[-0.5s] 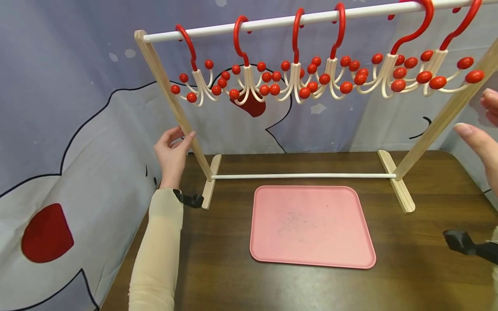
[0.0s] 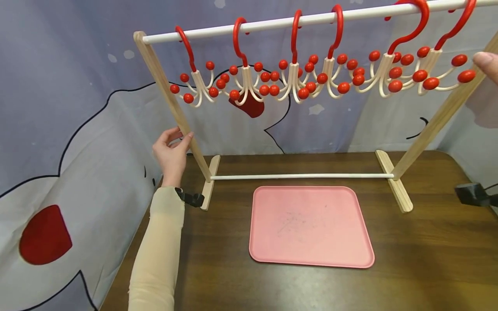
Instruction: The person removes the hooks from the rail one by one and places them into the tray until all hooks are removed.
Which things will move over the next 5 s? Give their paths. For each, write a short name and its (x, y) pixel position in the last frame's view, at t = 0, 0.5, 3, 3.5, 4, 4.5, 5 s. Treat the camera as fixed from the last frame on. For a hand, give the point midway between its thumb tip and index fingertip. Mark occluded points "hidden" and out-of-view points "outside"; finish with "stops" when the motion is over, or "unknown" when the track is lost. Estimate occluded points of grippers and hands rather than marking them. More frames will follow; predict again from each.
red and cream multi-prong hook: (431, 60) (431, 60) hidden hidden (447, 83) (429, 108) (404, 136)

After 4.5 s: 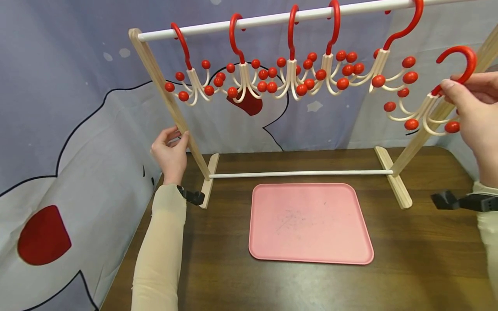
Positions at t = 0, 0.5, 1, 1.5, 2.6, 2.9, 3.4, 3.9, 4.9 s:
red and cream multi-prong hook: (428, 105) (403, 133) (370, 152) (327, 172) (273, 196) stops
right hand: (446, 78) (414, 115) (379, 140) (330, 160) (273, 185) (272, 186) (273, 185) (290, 184) (341, 176)

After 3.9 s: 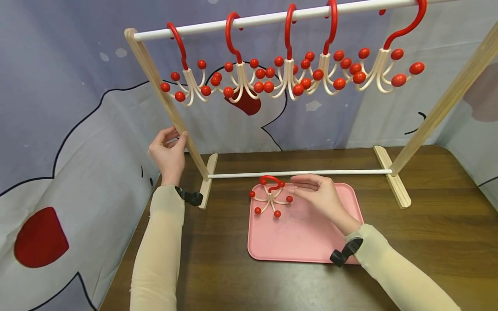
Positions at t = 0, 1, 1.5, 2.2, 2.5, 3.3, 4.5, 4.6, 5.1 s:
red and cream multi-prong hook: (381, 60) (381, 60) (381, 60) (381, 60) (381, 60) (382, 60) (388, 55) (389, 54) (413, 43)
right hand: (289, 184) (340, 176) (374, 149) (422, 95) (421, 67) (404, 29) (411, 19) (412, 18) (443, 4)

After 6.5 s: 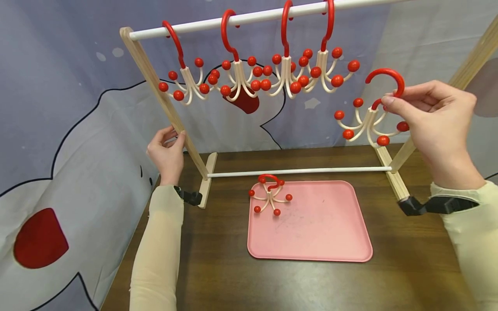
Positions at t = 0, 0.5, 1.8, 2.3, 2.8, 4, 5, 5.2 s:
red and cream multi-prong hook: (370, 117) (340, 155) (304, 197) stops
right hand: (385, 100) (349, 139) (306, 186) (303, 187) (303, 184) (362, 111) (326, 37) unknown

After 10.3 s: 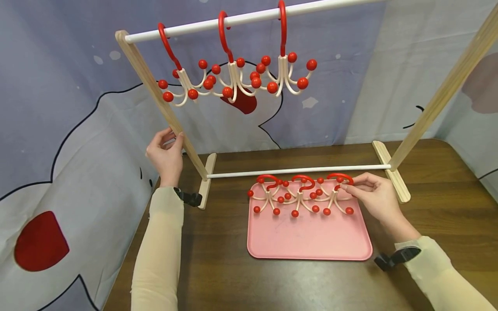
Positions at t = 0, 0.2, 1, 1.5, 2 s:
right hand: (342, 184) (342, 180) (351, 136) (326, 97) (309, 47)

